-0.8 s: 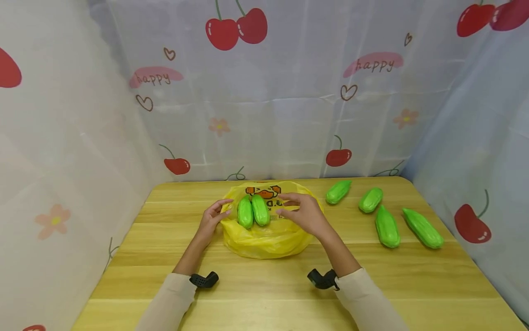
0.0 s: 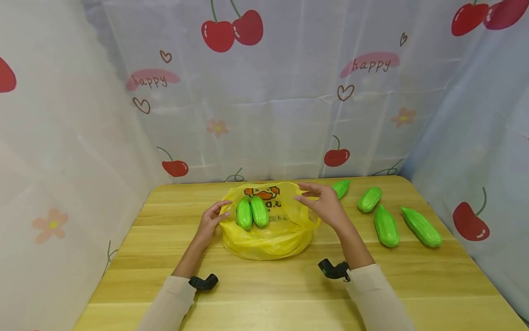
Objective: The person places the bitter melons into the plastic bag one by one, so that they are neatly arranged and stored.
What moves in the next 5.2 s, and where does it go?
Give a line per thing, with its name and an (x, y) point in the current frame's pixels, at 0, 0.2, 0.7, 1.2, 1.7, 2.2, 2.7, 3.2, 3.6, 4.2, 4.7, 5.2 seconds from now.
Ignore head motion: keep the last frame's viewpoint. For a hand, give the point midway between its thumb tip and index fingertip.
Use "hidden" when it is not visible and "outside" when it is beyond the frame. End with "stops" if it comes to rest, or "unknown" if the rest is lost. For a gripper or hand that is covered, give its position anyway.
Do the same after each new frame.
right hand: (299, 191) (304, 188) (311, 185) (328, 179) (355, 182) (377, 185) (398, 189) (415, 198) (424, 205) (424, 217) stops

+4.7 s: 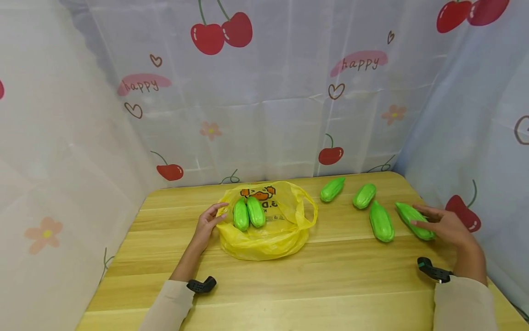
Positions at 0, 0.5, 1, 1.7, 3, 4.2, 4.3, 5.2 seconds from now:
long green bitter melon: (415, 222) (414, 221) (414, 214) (402, 200) (367, 191) (338, 198) (338, 198) (321, 204)
right hand: (415, 213) (415, 213) (416, 207) (403, 194) (371, 184) (339, 191) (338, 192) (322, 198)

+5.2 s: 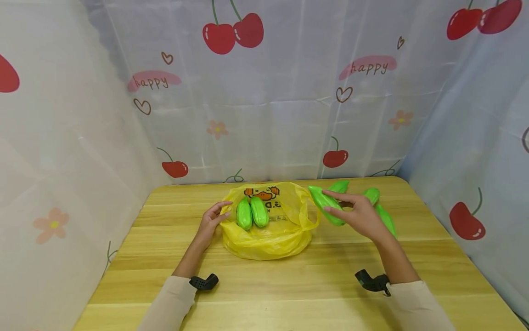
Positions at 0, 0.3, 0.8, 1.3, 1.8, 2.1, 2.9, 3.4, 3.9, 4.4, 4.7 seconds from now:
long green bitter melon: (326, 205) (319, 205) (305, 208) (292, 208) (282, 209) (279, 209) (274, 207) stops
right hand: (327, 200) (318, 201) (305, 202) (292, 202) (282, 203) (277, 203) (275, 201) (273, 201) stops

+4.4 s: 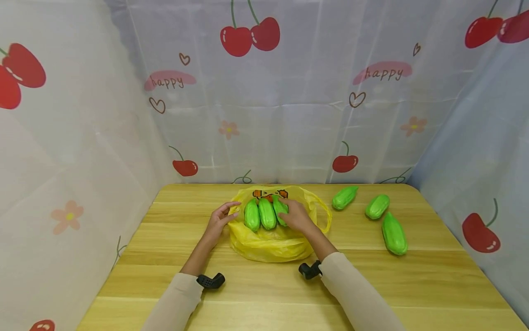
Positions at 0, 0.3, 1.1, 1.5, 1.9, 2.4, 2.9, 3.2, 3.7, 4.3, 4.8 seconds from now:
right hand: (279, 206) (279, 205) (281, 208) (279, 209) (280, 209) (282, 209) (290, 208) (300, 208) (315, 207) (330, 202) (344, 200)

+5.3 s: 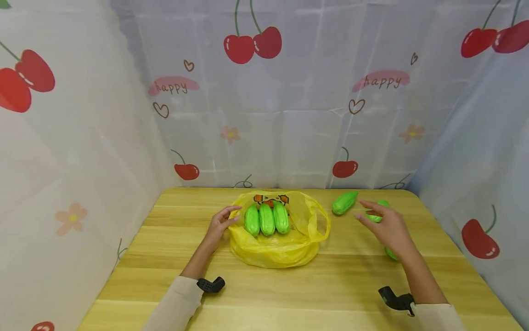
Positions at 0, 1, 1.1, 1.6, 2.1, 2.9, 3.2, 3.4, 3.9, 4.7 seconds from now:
plump green bitter melon: (392, 249) (392, 249) (392, 249) (392, 249) (392, 249) (392, 249) (394, 240) stops
right hand: (360, 208) (381, 210) (383, 210) (391, 212) (398, 216) (392, 228) stops

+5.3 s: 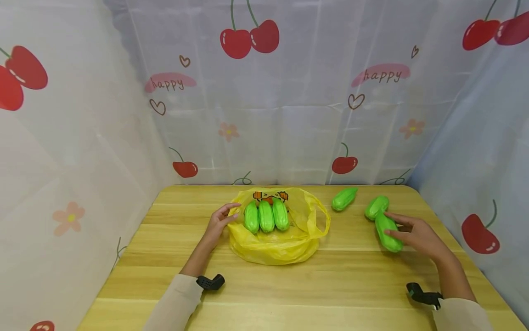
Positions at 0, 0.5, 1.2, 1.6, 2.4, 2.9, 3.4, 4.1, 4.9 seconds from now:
plump green bitter melon: (388, 232) (383, 227) (376, 225) (372, 225) (365, 223) (355, 221) (344, 219) (324, 212) (304, 205)
right hand: (387, 222) (384, 218) (375, 217) (370, 216) (362, 217) (352, 215) (340, 214) (321, 207) (301, 199)

